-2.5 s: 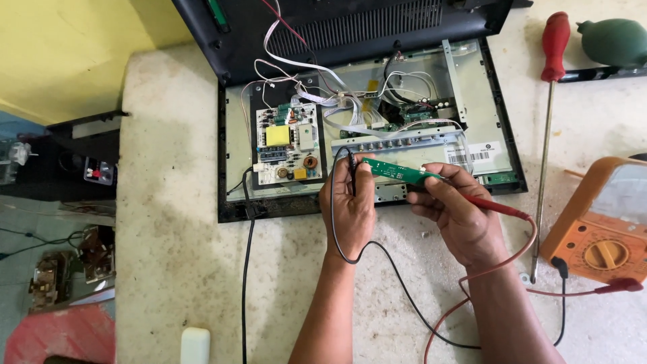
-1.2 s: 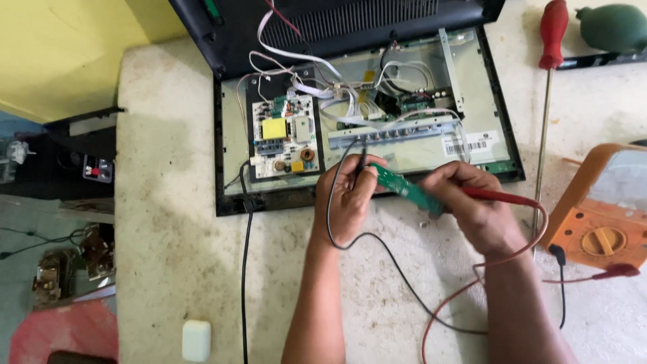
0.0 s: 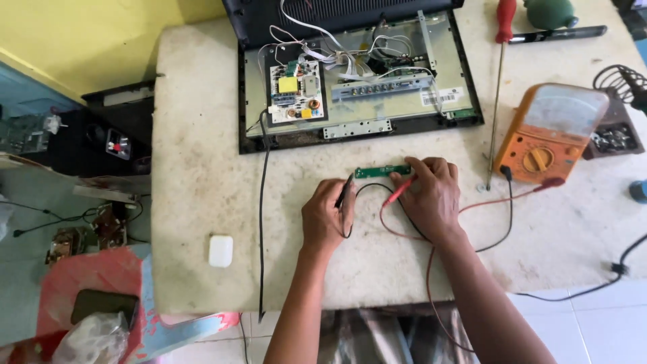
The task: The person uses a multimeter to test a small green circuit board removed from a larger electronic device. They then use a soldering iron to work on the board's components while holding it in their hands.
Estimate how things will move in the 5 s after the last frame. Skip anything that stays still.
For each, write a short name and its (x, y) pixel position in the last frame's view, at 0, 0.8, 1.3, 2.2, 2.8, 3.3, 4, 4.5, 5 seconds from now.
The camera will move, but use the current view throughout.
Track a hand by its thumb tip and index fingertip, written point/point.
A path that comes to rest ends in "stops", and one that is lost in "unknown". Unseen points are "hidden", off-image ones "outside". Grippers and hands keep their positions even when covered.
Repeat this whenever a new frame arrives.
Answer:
small green circuit board: (383, 171) (385, 170) (384, 170) (384, 170) (384, 170) (384, 170) (388, 215) stops
black multimeter probe: (344, 192) (351, 183) (343, 211) (306, 197) (308, 191) stops
red multimeter probe: (399, 190) (422, 191) (476, 190) (483, 179) (469, 182) (462, 195) stops
left hand: (353, 188)/(354, 187) (357, 184)/(356, 174) (332, 196)/(339, 181) (308, 207)/(312, 199) (305, 199)/(307, 197) (363, 188)/(368, 165) (360, 232)/(365, 212) (366, 223)/(369, 208) (368, 221)/(370, 206)
right hand: (394, 174)/(410, 161) (430, 165)/(422, 156) (451, 182)/(465, 169) (458, 170)/(468, 166) (461, 194)/(456, 165) (405, 189)/(402, 166) (409, 226)/(417, 197) (412, 222)/(415, 199) (556, 226)/(544, 229)

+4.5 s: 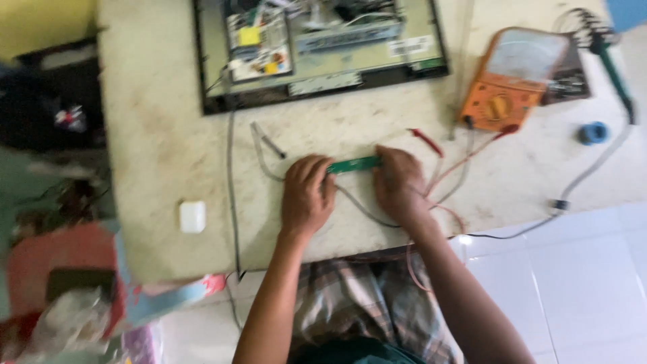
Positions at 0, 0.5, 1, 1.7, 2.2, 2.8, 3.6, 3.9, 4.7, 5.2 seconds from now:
teal soldering iron: (610, 69) (610, 69) (602, 58) (596, 72) (589, 80) (582, 84) (622, 120) (598, 124) (522, 174) (354, 172)
black desoldering pump: outside outside outside outside outside outside (233, 215) (376, 69) (338, 94) (338, 94)
blue solder wire spool: (593, 133) (593, 133) (593, 133) (593, 133) (593, 133) (593, 133) (593, 133) (578, 134) (454, 185) (309, 200)
left hand: (332, 174)/(334, 159) (334, 172)/(335, 157) (338, 171)/(333, 153) (394, 98)/(419, 86) outside outside (200, 211)/(212, 190) (374, 81)/(385, 74) (403, 194)/(411, 135) (329, 190)/(323, 190)
right hand: (378, 172)/(379, 148) (501, 161)/(491, 165) (617, 60)/(611, 64) (598, 91)/(607, 94) (582, 100)/(590, 104) (571, 98)/(577, 100) (571, 130)/(601, 124) (567, 133)/(583, 131) (465, 216)/(512, 194) (342, 197)/(346, 196)

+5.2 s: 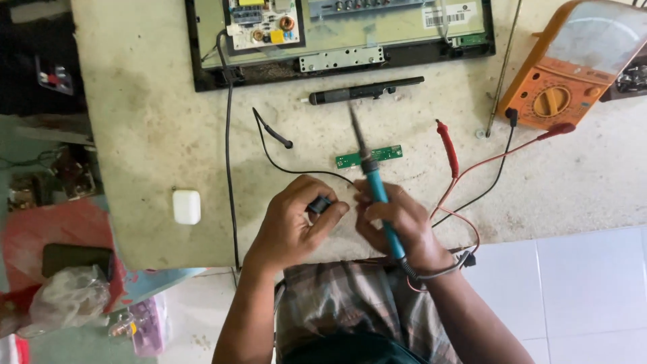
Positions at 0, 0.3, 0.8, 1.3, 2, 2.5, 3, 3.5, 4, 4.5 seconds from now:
small green circuit board: (369, 157) (369, 157) (369, 157) (369, 157) (379, 138) (389, 138) (388, 137) (392, 137) stops
teal soldering iron: (376, 187) (432, 174) (468, 201) (466, 195) (462, 190) (463, 190) (460, 190) stops
blue solder wire spool: (318, 205) (336, 157) (357, 123) (363, 139) (353, 127) (371, 123) (371, 126) stops
left hand: (345, 206)/(336, 204) (360, 177)/(353, 156) (374, 124)/(376, 125) (385, 153)/(379, 140) (377, 138)/(376, 121) (388, 120)/(392, 125) (389, 122)/(385, 126) stops
right hand: (358, 212)/(364, 213) (418, 195)/(416, 183) (464, 204)/(473, 190) (463, 195)/(467, 183) (455, 187)/(460, 174) (453, 185)/(457, 176) (452, 183)/(454, 174) (449, 184)/(451, 176) stops

